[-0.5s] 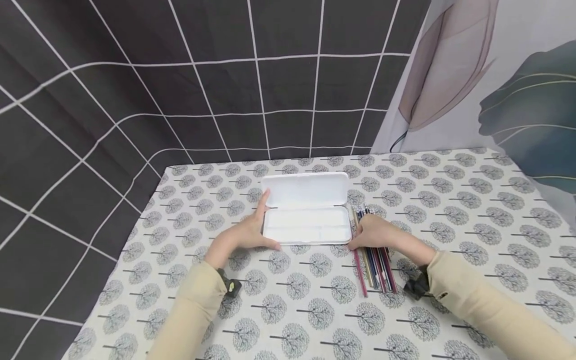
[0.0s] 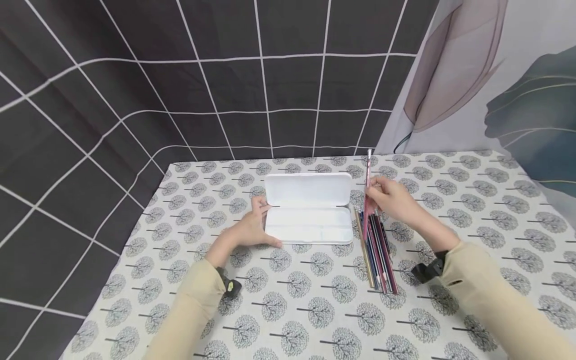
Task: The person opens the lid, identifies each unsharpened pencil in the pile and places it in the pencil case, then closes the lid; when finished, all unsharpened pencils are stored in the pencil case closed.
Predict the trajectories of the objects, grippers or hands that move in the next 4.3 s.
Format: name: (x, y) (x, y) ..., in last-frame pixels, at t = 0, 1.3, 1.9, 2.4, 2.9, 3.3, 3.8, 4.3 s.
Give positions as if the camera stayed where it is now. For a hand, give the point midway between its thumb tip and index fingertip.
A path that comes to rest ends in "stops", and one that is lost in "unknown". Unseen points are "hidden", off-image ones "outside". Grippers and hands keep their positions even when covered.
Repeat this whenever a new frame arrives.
yellow pencil: (364, 248) (364, 248) (364, 248) (362, 248) (364, 244) (368, 208) (343, 187) (320, 202)
right hand: (369, 192) (336, 219) (366, 240) (363, 243) (369, 238) (372, 207) (346, 190) (329, 210)

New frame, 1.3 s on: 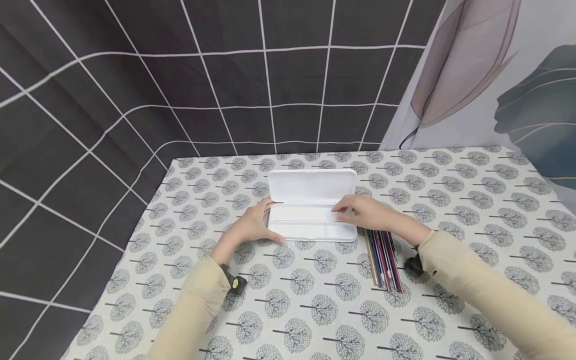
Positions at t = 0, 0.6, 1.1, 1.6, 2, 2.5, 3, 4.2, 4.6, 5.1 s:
yellow pencil: (370, 250) (370, 250) (368, 247) (370, 243) (374, 206) (348, 185) (324, 199) (314, 220) stops
right hand: (340, 216) (370, 238) (368, 241) (374, 236) (377, 205) (351, 187) (333, 207) (362, 219) (375, 229) (370, 233)

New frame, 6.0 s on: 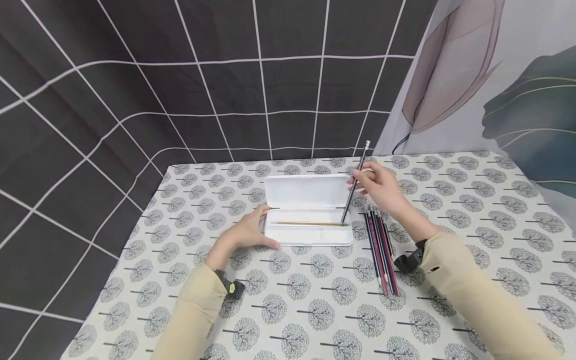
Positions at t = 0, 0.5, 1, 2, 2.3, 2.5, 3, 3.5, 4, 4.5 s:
dark navy pencil: (356, 182) (327, 198) (307, 216) (312, 217) stops
red striped pencil: (378, 254) (378, 254) (378, 254) (378, 254) (378, 254) (378, 254) (374, 253) (375, 253) (369, 194) (337, 195)
right hand: (358, 174) (332, 202) (324, 222) (368, 222) (381, 235) (381, 237) (374, 238) (373, 237) (372, 184) (334, 188)

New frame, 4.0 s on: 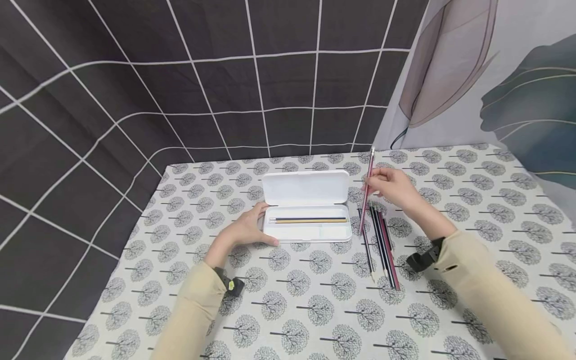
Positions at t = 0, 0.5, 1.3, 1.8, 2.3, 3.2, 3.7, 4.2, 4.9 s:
red striped pencil: (366, 190) (334, 192) (305, 217) stops
dark blue pencil: (383, 247) (383, 247) (383, 247) (383, 247) (383, 247) (381, 247) (381, 240) (359, 184) (322, 197)
right hand: (370, 180) (331, 184) (320, 219) (353, 214) (384, 229) (378, 234) (386, 226) (363, 175) (321, 197)

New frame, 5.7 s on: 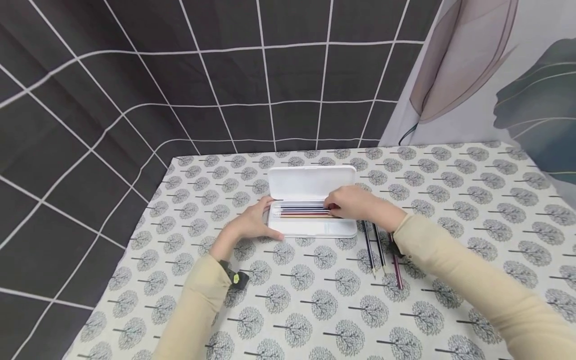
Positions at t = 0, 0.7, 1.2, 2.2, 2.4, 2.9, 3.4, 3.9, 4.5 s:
pink and black pencil: (395, 255) (395, 255) (394, 247) (391, 217) (378, 191) (341, 178) (314, 198) (306, 210) (313, 209)
right hand: (332, 214) (374, 214) (394, 224) (395, 194) (384, 170) (341, 165) (318, 202) (314, 214) (342, 162)

